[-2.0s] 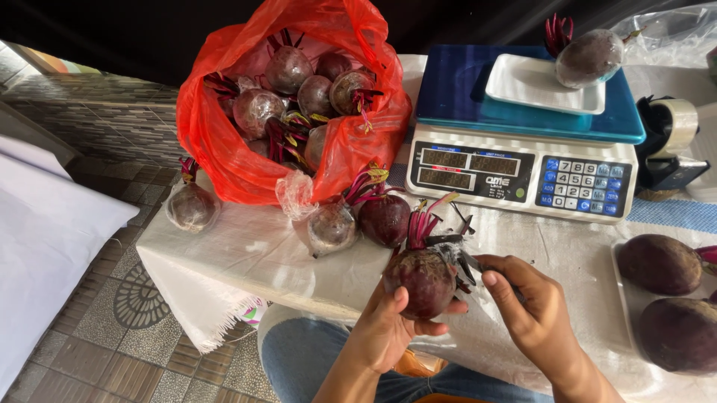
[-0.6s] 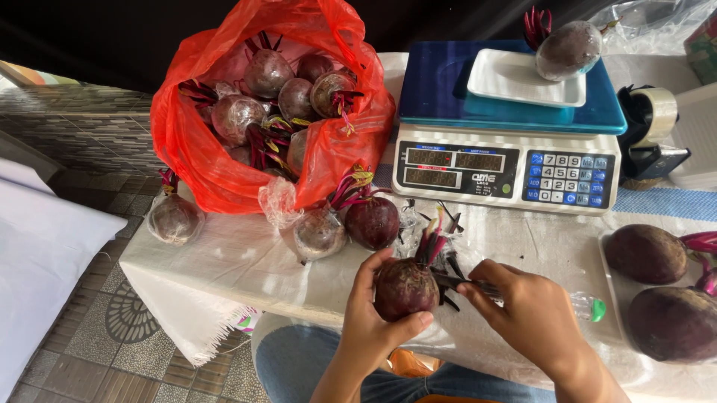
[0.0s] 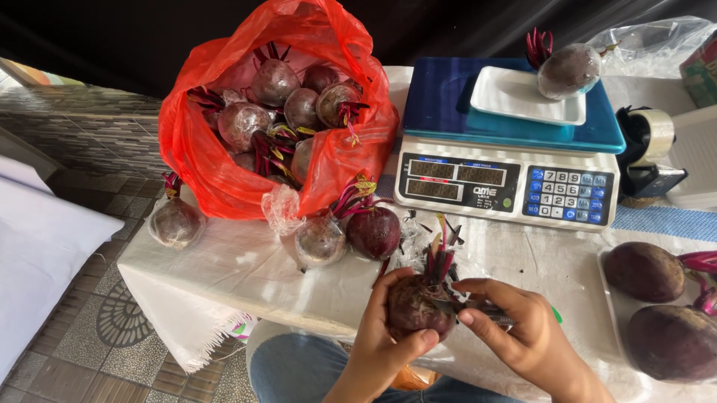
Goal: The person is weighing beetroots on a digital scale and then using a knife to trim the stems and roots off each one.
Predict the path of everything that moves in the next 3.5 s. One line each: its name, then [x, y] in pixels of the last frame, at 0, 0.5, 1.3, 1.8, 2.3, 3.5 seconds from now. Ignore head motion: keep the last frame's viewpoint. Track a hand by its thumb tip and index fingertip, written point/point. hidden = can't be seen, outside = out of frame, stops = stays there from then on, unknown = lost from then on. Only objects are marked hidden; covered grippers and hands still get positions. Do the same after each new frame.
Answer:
left hand: [434, 335]/[416, 271] [434, 339]/[417, 273] [432, 349]/[427, 285] [445, 343]/[411, 276] [438, 323]/[391, 264] [423, 333]/[407, 267]

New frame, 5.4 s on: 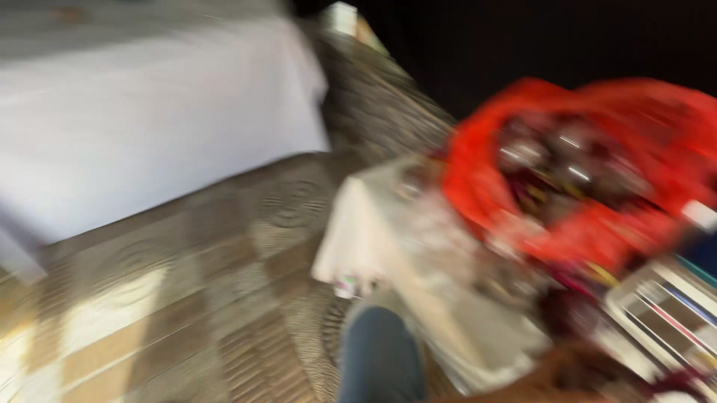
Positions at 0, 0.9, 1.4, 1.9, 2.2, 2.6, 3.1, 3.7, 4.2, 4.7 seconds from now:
bare beetroot with short stems: [583, 369] outside outside outside outside outside outside outside outside outside
left hand: outside/[535, 351] outside/[648, 387] outside outside outside outside outside outside outside/[646, 393] outside
right hand: [530, 294]/[528, 300] outside outside outside outside outside outside outside outside outside

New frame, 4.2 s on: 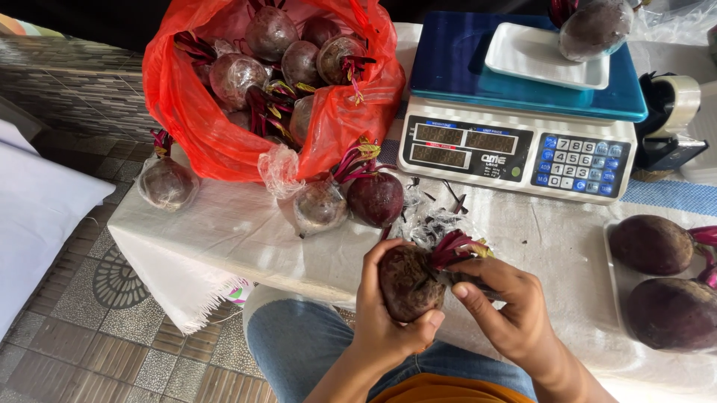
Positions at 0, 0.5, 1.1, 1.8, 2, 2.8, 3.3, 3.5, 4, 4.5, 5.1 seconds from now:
bare beetroot with short stems: [411, 282] [416, 285] [412, 281] [414, 282] [415, 283] [413, 269] [415, 275] [416, 268] [410, 269] [406, 271] [418, 285]
utility knife with clear and green handle: [482, 282] [490, 283] [484, 277] [475, 266] [474, 270] [497, 282] [489, 269] [501, 269] [503, 257] [512, 269] [518, 291]
left hand: [433, 312]/[404, 242] [419, 304]/[417, 252] [396, 269]/[427, 274] [397, 272]/[433, 272] [399, 273]/[429, 276] [427, 291]/[412, 240] [418, 290]/[417, 245] [432, 295]/[410, 236] [437, 294]/[398, 233] [432, 300]/[399, 237] [435, 319]/[421, 247]
right hand: [456, 288]/[449, 270] [451, 285]/[456, 271] [474, 269]/[462, 284] [473, 263]/[473, 296] [469, 267]/[480, 298] [473, 267]/[476, 284] [489, 265]/[485, 296] [500, 274]/[484, 263] [509, 258]/[508, 263] [504, 272]/[507, 262] [491, 289]/[483, 280]

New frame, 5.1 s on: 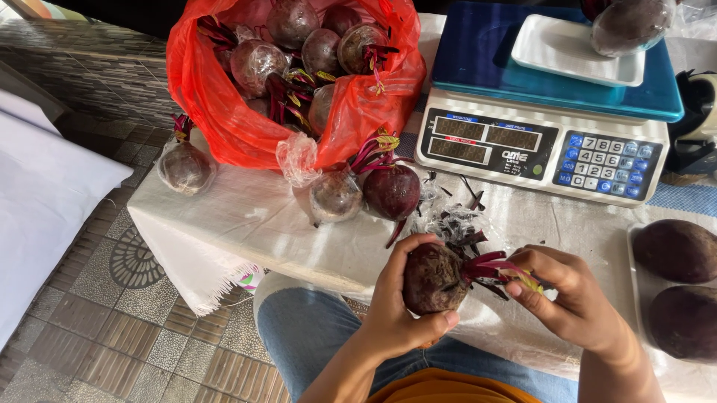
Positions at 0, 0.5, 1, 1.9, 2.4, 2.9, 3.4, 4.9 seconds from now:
bare beetroot with short stems: [434, 279] [428, 269] [424, 235] [424, 250] [407, 226] [405, 242] [416, 243] [440, 234]
utility knife with clear and green handle: [536, 290] [512, 279] [503, 252] [505, 263] [520, 253] [516, 247] [492, 264] [509, 277]
left hand: [450, 314]/[438, 240] [444, 299]/[432, 239] [447, 255]/[401, 201] [443, 279]/[423, 216] [437, 249]/[392, 196] [403, 260]/[394, 210] [447, 263]/[397, 209] [421, 272]/[395, 214]
right hand: [508, 287]/[499, 277] [495, 275]/[487, 260] [491, 248]/[492, 257] [482, 254]/[505, 268] [495, 246]/[498, 247] [492, 241]/[500, 237] [470, 273]/[480, 248] [433, 269]/[463, 199]

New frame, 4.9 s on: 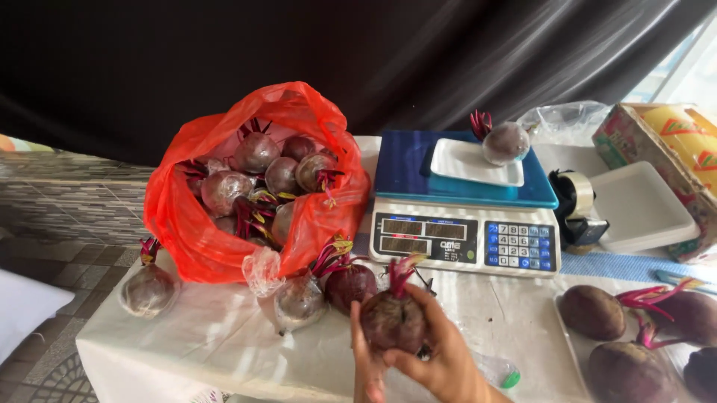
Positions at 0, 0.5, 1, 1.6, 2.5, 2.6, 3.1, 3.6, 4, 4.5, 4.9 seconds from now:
bare beetroot with short stems: [393, 322] [459, 150] [453, 156] stops
plastic-wrapped beetroot with long stems: [505, 143] [505, 143] [505, 143] [499, 144] [499, 147] [503, 143] [451, 222] [384, 340] [384, 370] [392, 370] [393, 358]
clear plastic wrap: hidden hidden hidden hidden hidden hidden hidden hidden [386, 370] [395, 367] [399, 356]
left hand: [381, 363]/[353, 308] [379, 337]/[359, 306] [376, 337]/[364, 313] [382, 341]/[371, 318] [384, 349]/[381, 333] [383, 351]/[380, 334] [358, 340]/[380, 332] [386, 366]/[358, 314] [346, 344]/[410, 350] [358, 355]/[410, 368] [394, 382]/[391, 333]
right hand: [387, 357]/[404, 288] [443, 170]/[479, 136] [439, 167]/[471, 132] [510, 157]/[494, 112] [494, 175]/[493, 130] [496, 170]/[501, 127] [448, 242]/[482, 202] [409, 373]/[402, 317] [420, 349]/[407, 337] [412, 346]/[414, 355] [435, 355]/[429, 365]

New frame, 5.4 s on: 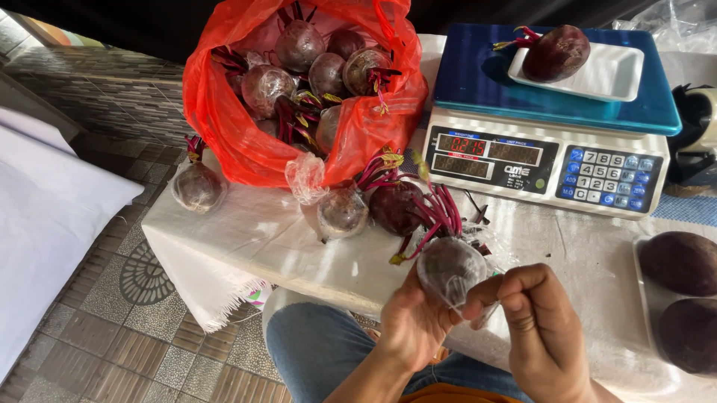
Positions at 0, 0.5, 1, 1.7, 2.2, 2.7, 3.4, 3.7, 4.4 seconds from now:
plastic-wrapped beetroot with long stems: [450, 270] [407, 267] [407, 271] [405, 271] [412, 269] [407, 267] [386, 279] [422, 292] [398, 271]
clear plastic wrap: [459, 284] [422, 287] [423, 286] [434, 272] [442, 273] [433, 270] [420, 285] [454, 291] [460, 268]
left hand: [423, 287]/[453, 255] [401, 282]/[397, 247] [417, 295]/[376, 241] [395, 290]/[405, 247] [377, 284]/[416, 245] [400, 272]/[400, 247] [349, 281]/[397, 252] [379, 298]/[443, 269] [380, 281]/[407, 253]
right hand: [511, 296]/[501, 302] [439, 395]/[446, 401] [441, 310]/[458, 291] [478, 263]/[488, 288] [486, 263]/[486, 270] [475, 272]/[483, 288] [436, 300]/[451, 310] [472, 270]/[476, 287] [501, 261]/[501, 285]

